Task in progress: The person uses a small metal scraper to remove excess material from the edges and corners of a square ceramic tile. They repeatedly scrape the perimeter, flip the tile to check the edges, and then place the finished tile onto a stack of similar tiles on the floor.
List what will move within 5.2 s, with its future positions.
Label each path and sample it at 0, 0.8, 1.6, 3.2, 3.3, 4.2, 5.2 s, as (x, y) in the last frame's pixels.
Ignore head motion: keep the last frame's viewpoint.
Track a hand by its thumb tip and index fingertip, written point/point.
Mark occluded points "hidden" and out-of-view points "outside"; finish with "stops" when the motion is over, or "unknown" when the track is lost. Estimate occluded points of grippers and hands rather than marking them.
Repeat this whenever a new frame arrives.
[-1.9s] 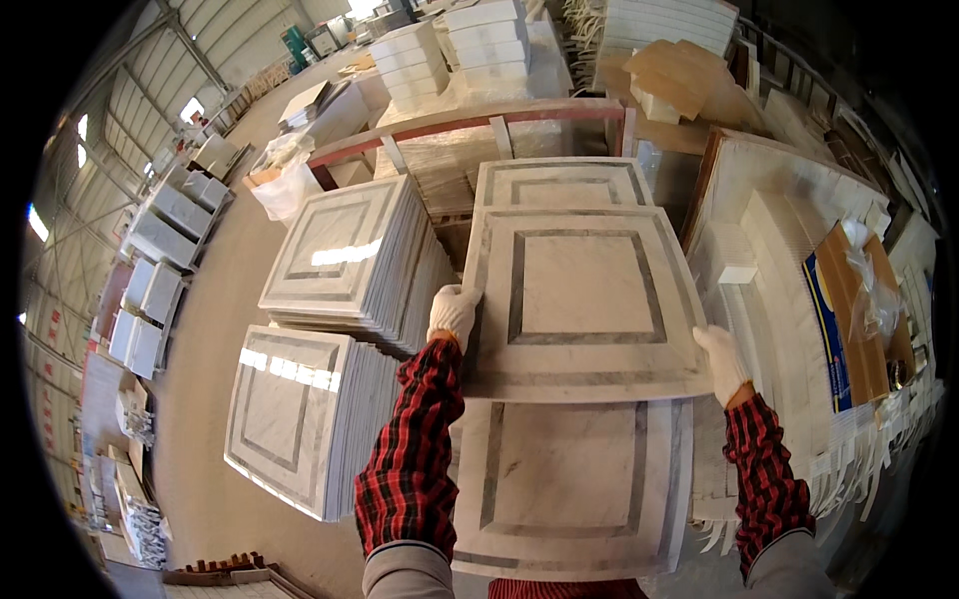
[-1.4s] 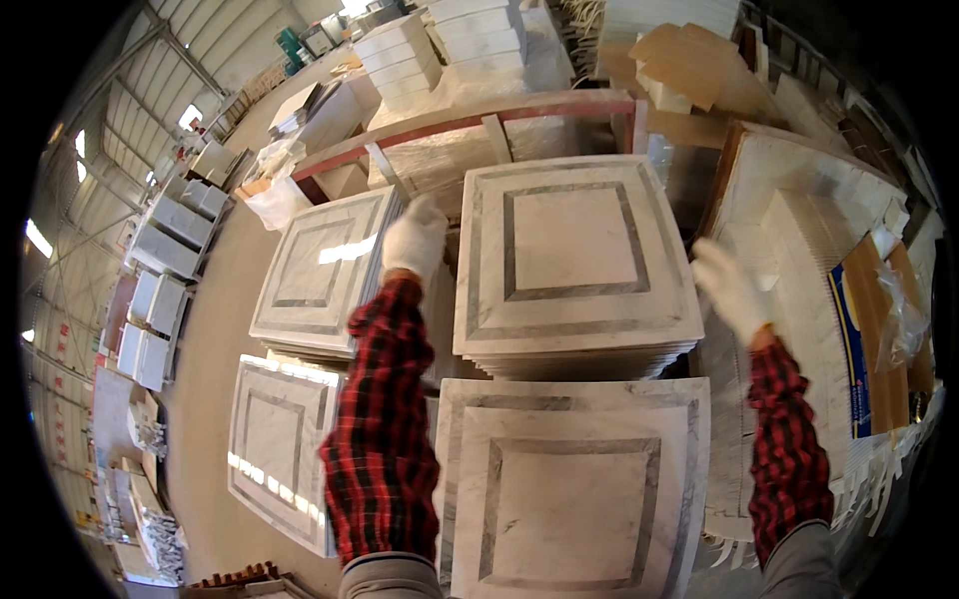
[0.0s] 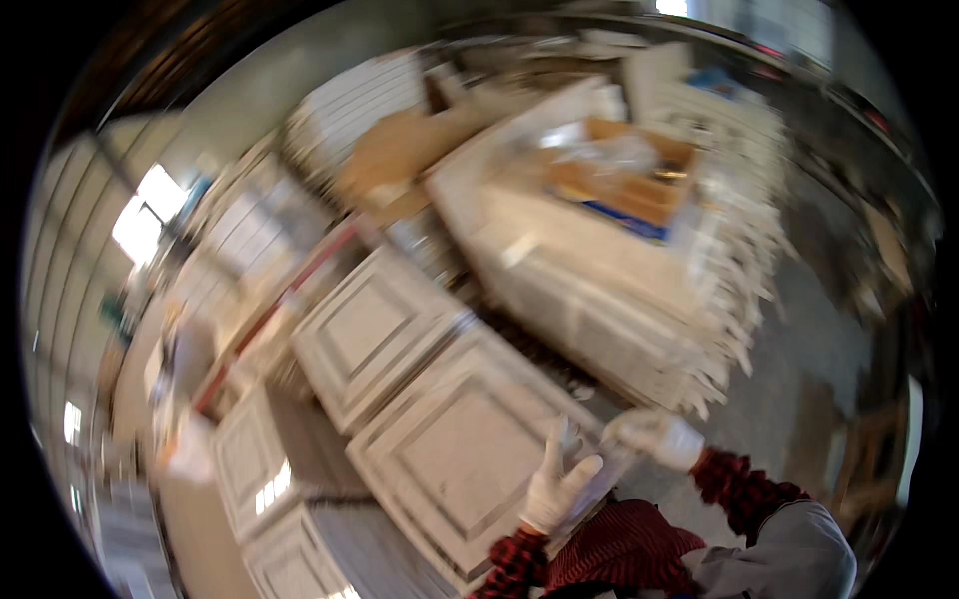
pair of white work gloves: hidden hidden (862, 402) (897, 353) (895, 352) (871, 268) (897, 298)
left hand: (588, 461)/(558, 422) (840, 454)/(824, 468) (882, 373)/(871, 381) (900, 354)/(903, 357) (900, 353)/(903, 355) (880, 266)/(883, 272) (898, 289)/(898, 298)
right hand: (619, 427)/(605, 428) (847, 456)/(838, 449) (895, 415)/(885, 411) (904, 354)/(899, 357) (902, 354)/(897, 356) (880, 269)/(877, 277) (909, 302)/(906, 310)

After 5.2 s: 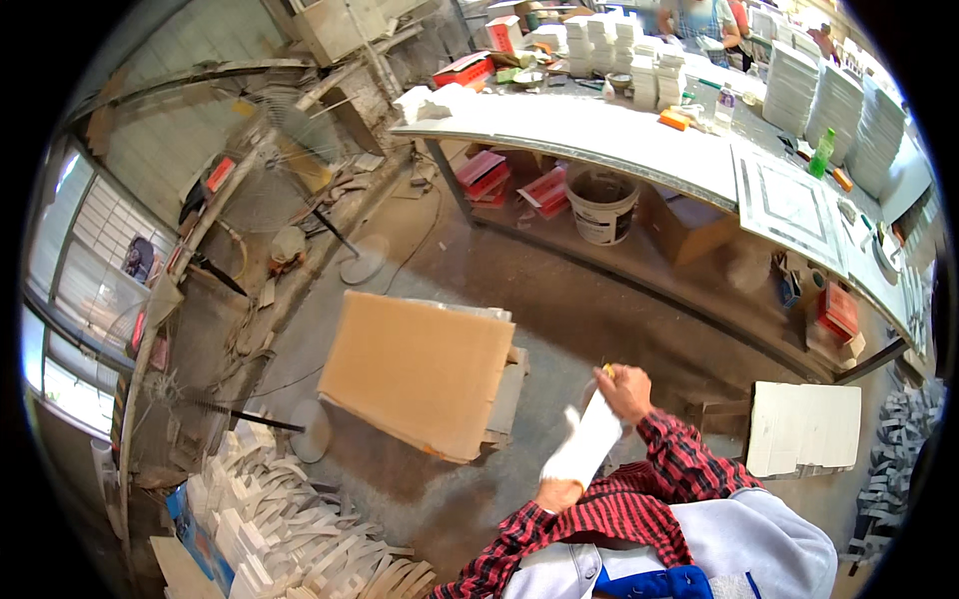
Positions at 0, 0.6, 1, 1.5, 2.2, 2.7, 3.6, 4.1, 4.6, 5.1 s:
pair of white work gloves: (589, 434) (582, 289) (557, 174) (582, 83) stops
left hand: (576, 444)/(589, 432) (593, 293)/(578, 278) (544, 163)/(568, 174) (483, 269)/(481, 274) (450, 248)/(449, 258) (461, 168)/(467, 177) (508, 151)/(516, 159) (513, 158)/(516, 163) (511, 156)/(520, 162) (517, 158)/(525, 166)
right hand: (598, 372)/(608, 382) (577, 245)/(570, 258) (562, 189)/(561, 166) (580, 81)/(588, 79) (595, 270)/(604, 276) (533, 186)/(539, 193) (519, 151)/(521, 160) (521, 155)/(522, 166) (524, 154)/(525, 167) (529, 154)/(529, 165)

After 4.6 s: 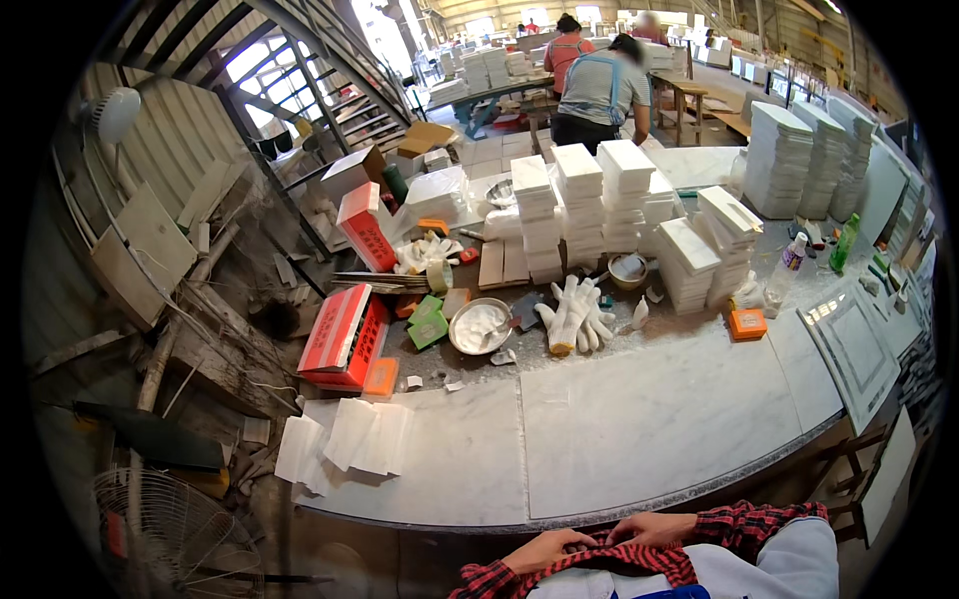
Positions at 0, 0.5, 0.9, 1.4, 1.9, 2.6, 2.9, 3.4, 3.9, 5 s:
left hand: (584, 554)/(593, 544) (595, 551)/(603, 544) (610, 548)/(615, 542) (603, 550)/(608, 545) (604, 559)/(608, 550) (602, 572)/(607, 559) (601, 570)/(607, 556) (597, 554)/(609, 547) (605, 565)/(611, 552) (553, 535)/(571, 530)
right hand: (613, 551)/(608, 549) (626, 549)/(617, 547) (635, 547)/(627, 547) (626, 551)/(619, 547) (625, 558)/(619, 547) (623, 573)/(619, 561) (624, 570)/(618, 559) (627, 561)/(621, 555) (633, 565)/(616, 557) (628, 539)/(621, 536)

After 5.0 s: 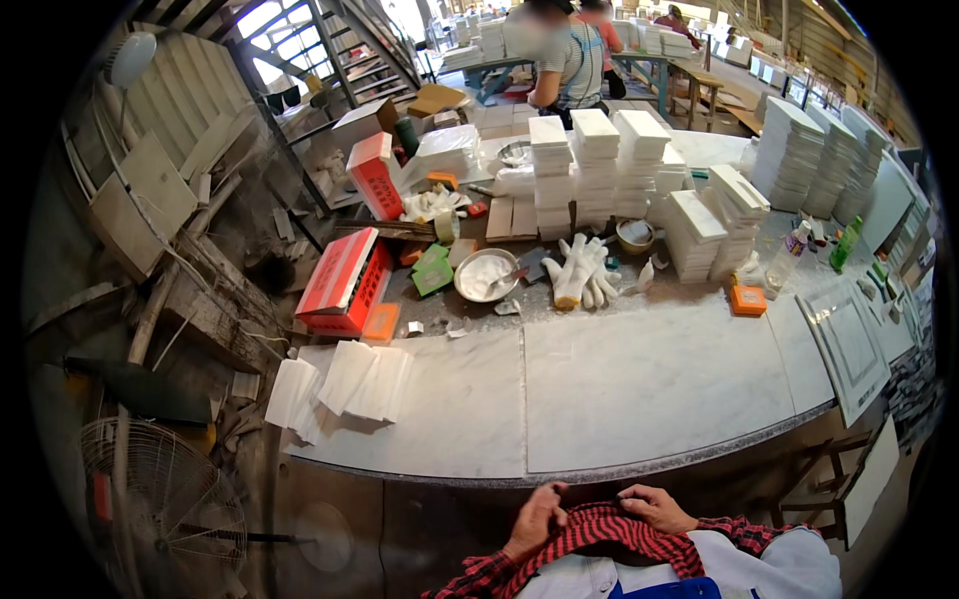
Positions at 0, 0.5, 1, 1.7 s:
left hand: (548, 493)/(566, 489) (402, 541)/(420, 522) outside/(347, 596) outside
right hand: (623, 502)/(615, 500) (657, 509)/(658, 498) (661, 523)/(657, 513) (724, 490)/(718, 484)

